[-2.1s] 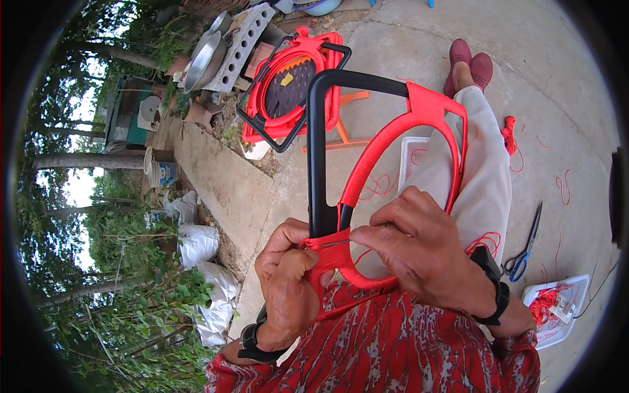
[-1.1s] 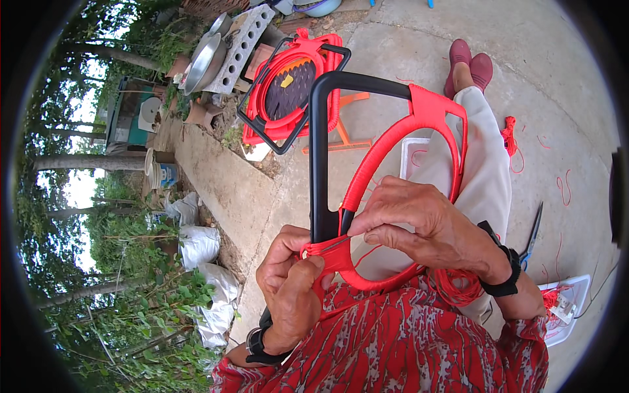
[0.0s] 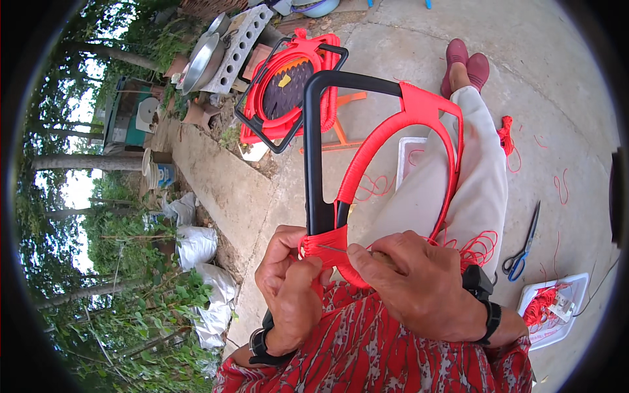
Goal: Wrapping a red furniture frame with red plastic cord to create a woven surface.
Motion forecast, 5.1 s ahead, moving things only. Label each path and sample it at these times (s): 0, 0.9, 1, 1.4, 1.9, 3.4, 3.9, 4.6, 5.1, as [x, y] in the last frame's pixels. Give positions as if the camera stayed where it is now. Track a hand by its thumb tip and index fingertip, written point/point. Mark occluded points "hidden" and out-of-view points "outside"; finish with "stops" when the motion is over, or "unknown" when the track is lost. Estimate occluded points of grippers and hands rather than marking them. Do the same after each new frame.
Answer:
left hand: [313, 259]/[313, 237] [313, 255]/[317, 246] [314, 256]/[316, 247] [313, 257]/[310, 239] [313, 256]/[310, 234] [296, 243]/[312, 227] [297, 244]/[312, 230] [297, 244]/[309, 230] [301, 246]/[314, 233]
right hand: [379, 277]/[363, 251] [378, 251]/[367, 240] [378, 250]/[369, 241] [378, 263]/[353, 245] [370, 280]/[356, 252] [364, 268]/[357, 250] [358, 271]/[352, 251] [358, 275]/[352, 255] [356, 264]/[348, 249]

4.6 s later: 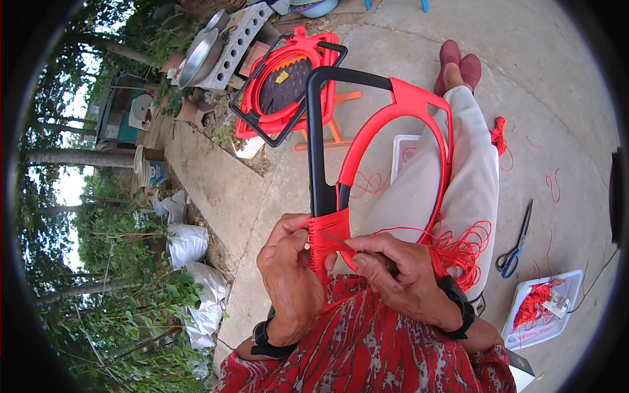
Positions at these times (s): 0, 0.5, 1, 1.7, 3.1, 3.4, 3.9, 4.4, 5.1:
thin metal awl: [336, 240] [339, 238] [338, 240] [338, 249] [334, 251] [334, 251] [335, 252] [333, 251] [372, 249]
left hand: [298, 232]/[309, 218] [302, 234]/[315, 220] [302, 233]/[315, 221] [317, 225]/[317, 226] [314, 231]/[318, 226] [313, 233]/[317, 227] [312, 236]/[316, 225] [309, 242]/[316, 227] [313, 227]/[311, 223]
right hand: [359, 263]/[353, 243] [357, 252]/[349, 238] [357, 258]/[346, 240] [348, 264]/[347, 256] [343, 268]/[340, 264] [338, 269]/[340, 264] [338, 268]/[344, 261] [339, 270]/[345, 264] [365, 265]/[371, 253]

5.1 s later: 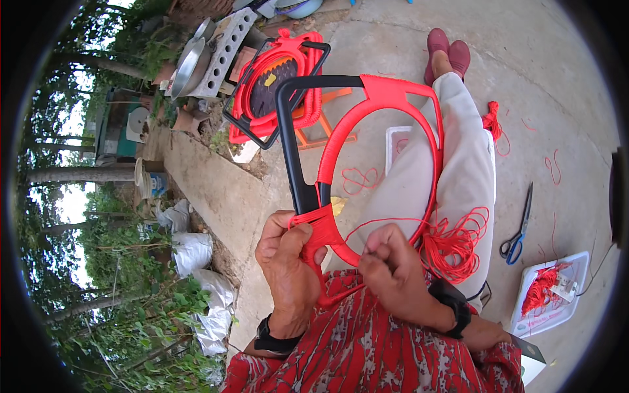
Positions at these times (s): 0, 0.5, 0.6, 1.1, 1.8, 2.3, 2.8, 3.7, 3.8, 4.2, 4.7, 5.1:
thin metal awl: [364, 243] [353, 201] [353, 201] [351, 201] [328, 218] [326, 221] [324, 223] [322, 223] [323, 222] [326, 221] stops
left hand: [302, 225]/[300, 221] [310, 236]/[303, 221] [310, 237]/[303, 221] [305, 228]/[304, 221] [308, 228]/[305, 221] [308, 229]/[305, 222] [308, 231]/[305, 224] [308, 234]/[306, 227] [309, 234]/[307, 227] [309, 234]/[306, 225] [312, 239]/[309, 230] [312, 239]/[309, 231]
right hand: [357, 259]/[362, 247] [338, 217]/[331, 213] [338, 218]/[331, 213] [335, 220]/[331, 212] [362, 225]/[346, 207] [359, 225]/[344, 209] [361, 226]/[343, 211] [358, 225]/[351, 209] [359, 225]/[352, 209] [361, 223]/[353, 209] [370, 211]/[353, 208] [371, 213]/[362, 210]

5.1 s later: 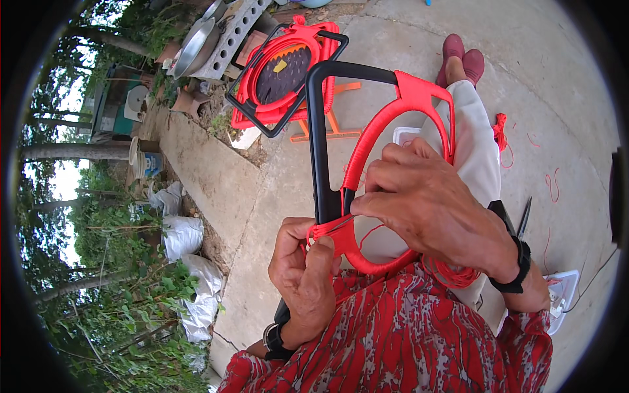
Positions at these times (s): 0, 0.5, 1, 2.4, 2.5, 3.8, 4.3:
red and black furniture frame: [359, 156] [359, 156] [359, 156] [360, 155] [360, 155] [348, 153] [354, 144]
thin metal awl: [343, 223] [343, 222] [343, 221] [347, 233] [347, 233] [364, 208] [373, 192]
red plastic cord: [331, 230] [331, 228] [332, 231] [332, 232] [332, 232] [326, 227] [327, 215]
right hand: [388, 217]/[381, 213] [386, 218]/[373, 213] [382, 214]/[359, 207] [369, 240]/[367, 232] [369, 240]/[367, 232] [336, 220]/[337, 221] [343, 207]/[338, 205]

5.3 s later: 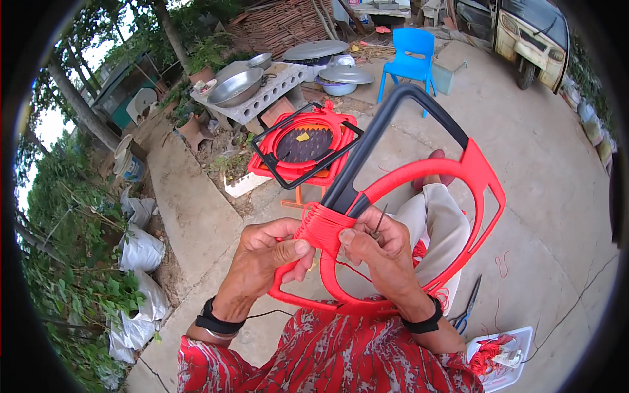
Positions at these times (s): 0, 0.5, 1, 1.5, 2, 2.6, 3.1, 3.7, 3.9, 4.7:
red and black furniture frame: [378, 192] [399, 194] [422, 193] [428, 198] [425, 198] [430, 199] [431, 201] [432, 203] stops
thin metal awl: [379, 221] [405, 218] [428, 218] [430, 221] [414, 214] [414, 216] stops
red plastic cord: [323, 226] [354, 212] [387, 198] [392, 202] [389, 203] [393, 207] [394, 209] [395, 209] stops
left hand: [307, 243]/[316, 238] [339, 223]/[343, 203] [383, 200]/[385, 191] [386, 199]/[388, 196] stops
right hand: [344, 235]/[348, 237] [369, 224]/[369, 220] [393, 216]/[393, 217] [394, 218]/[395, 218] [399, 222]/[403, 220] [427, 229]/[429, 218] [428, 229]/[429, 219] [425, 237]/[425, 223] stops

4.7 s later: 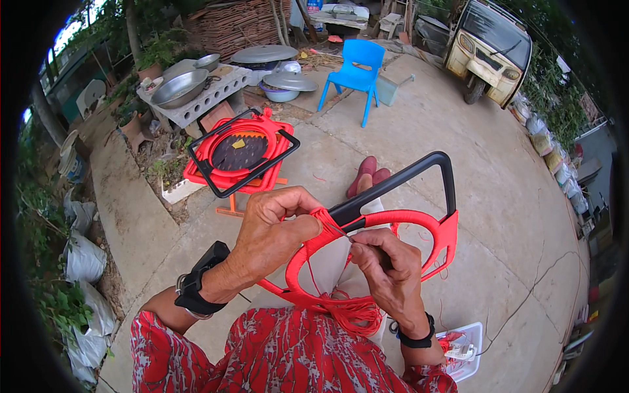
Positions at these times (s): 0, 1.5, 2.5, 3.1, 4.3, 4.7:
red plastic cord: [326, 226] [323, 229] [320, 233] [316, 231] stops
left hand: [316, 223]/[323, 217] [314, 224]/[319, 217] [307, 229]/[313, 221] [308, 227]/[314, 220] [305, 220]/[310, 221] [300, 224]/[306, 221]
right hand: [358, 249]/[356, 240] [352, 253]/[349, 240] [348, 257]/[345, 244] [351, 253]/[351, 241] [345, 256]/[345, 242] [345, 248]/[343, 239]

